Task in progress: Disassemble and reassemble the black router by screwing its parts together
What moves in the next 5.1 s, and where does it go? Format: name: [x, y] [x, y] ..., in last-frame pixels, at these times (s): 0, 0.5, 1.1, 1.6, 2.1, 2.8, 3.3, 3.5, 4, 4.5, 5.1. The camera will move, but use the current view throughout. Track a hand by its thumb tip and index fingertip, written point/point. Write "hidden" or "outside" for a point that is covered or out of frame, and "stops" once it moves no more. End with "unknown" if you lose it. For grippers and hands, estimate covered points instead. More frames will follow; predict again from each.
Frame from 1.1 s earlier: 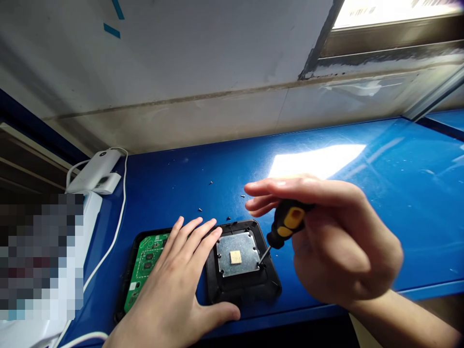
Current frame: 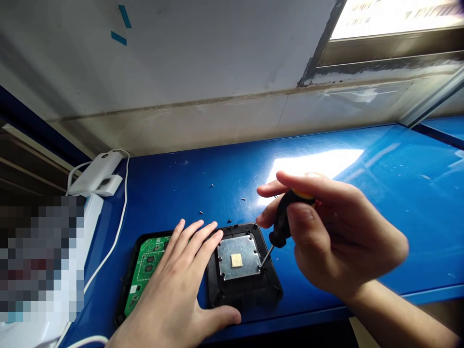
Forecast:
black and yellow screwdriver: [283, 224] [280, 226] [280, 228] [282, 222] [294, 204] [276, 263] [267, 210] [266, 195] [221, 214] [209, 225] [197, 236]
right hand: [289, 207]/[283, 175] [288, 208]/[276, 179] [300, 220]/[273, 190] [301, 199]/[281, 183] [324, 187]/[321, 163] [259, 260]/[271, 269] [249, 207]/[255, 214] [256, 193]/[251, 190] [244, 200]/[222, 168] [228, 217]/[200, 194] [218, 229]/[184, 219]

